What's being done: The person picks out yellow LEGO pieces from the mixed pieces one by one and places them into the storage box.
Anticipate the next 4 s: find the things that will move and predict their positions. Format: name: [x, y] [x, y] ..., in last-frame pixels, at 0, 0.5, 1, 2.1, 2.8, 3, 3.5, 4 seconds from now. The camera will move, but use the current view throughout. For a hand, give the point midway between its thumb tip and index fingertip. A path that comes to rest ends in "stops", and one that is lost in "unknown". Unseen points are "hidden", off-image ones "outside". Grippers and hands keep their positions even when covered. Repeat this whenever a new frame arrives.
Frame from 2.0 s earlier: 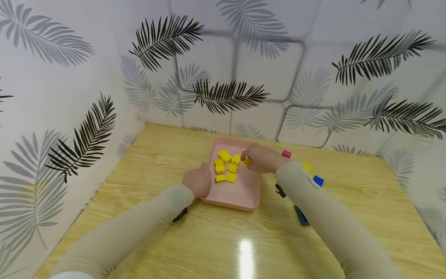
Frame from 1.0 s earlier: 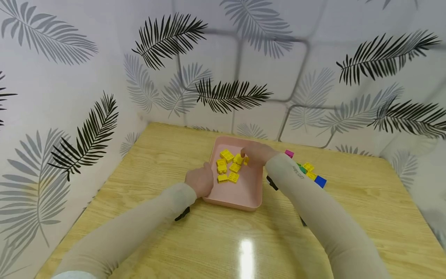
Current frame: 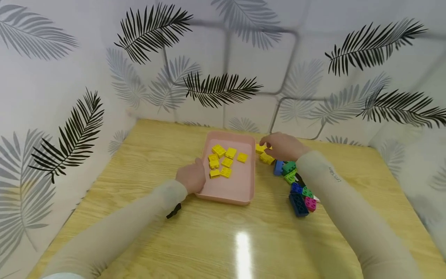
yellow square LEGO brick: [302, 168] [302, 168] [302, 164] [274, 146] [238, 140] [236, 142] [240, 149] [242, 148]
right hand: [261, 148] [290, 155] [295, 164] [268, 147] [237, 141] [234, 142] [236, 144] [247, 142]

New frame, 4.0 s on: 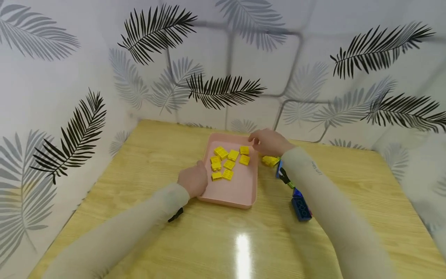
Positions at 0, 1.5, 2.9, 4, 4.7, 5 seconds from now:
yellow square LEGO brick: hidden [304, 160] [265, 146] [238, 165] [240, 172] [240, 172]
right hand: [250, 144] [295, 161] [260, 149] [238, 165] [248, 151] [263, 147]

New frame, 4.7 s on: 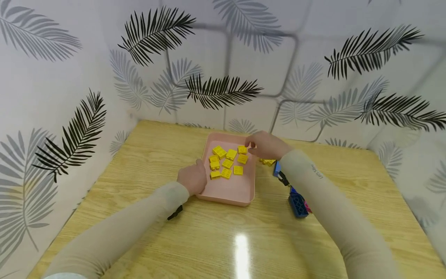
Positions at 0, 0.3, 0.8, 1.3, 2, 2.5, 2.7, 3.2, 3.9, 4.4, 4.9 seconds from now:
yellow square LEGO brick: [269, 151] [269, 151] [269, 151] [268, 152] [266, 149] [245, 162] [243, 165] [233, 177] [233, 181] stops
right hand: [246, 150] [260, 146] [266, 148] [267, 151] [263, 148] [245, 160] [240, 167] [232, 176] [236, 167] [258, 148] [266, 160]

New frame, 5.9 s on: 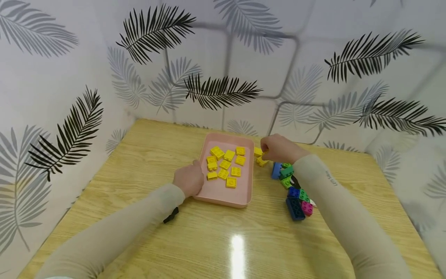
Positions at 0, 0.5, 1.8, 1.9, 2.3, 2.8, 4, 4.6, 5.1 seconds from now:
small narrow yellow LEGO brick: [264, 153] [232, 167] [214, 183] stops
yellow rectangular LEGO brick: [258, 151] [258, 151] [258, 151] [258, 151] [258, 151] [257, 151] [251, 142] [233, 160] [225, 182]
right hand: [260, 155] [232, 169] [229, 169] [234, 165] [253, 150] [255, 148] [249, 143] [229, 161] [224, 179]

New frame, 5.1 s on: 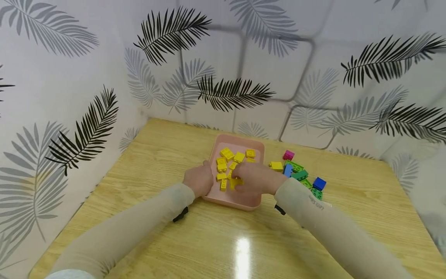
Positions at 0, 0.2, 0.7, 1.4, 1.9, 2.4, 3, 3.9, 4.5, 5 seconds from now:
yellow rectangular LEGO brick: [235, 184] [233, 191] [232, 195] stops
yellow rectangular LEGO brick: [276, 165] [276, 165] [276, 165] [276, 165] [274, 165] [274, 163] [275, 160] [254, 174] [248, 190] hidden
right hand: [234, 181] [232, 189] [232, 190] [265, 160] [270, 164] [271, 163] [270, 159] [250, 173] [244, 190] unknown

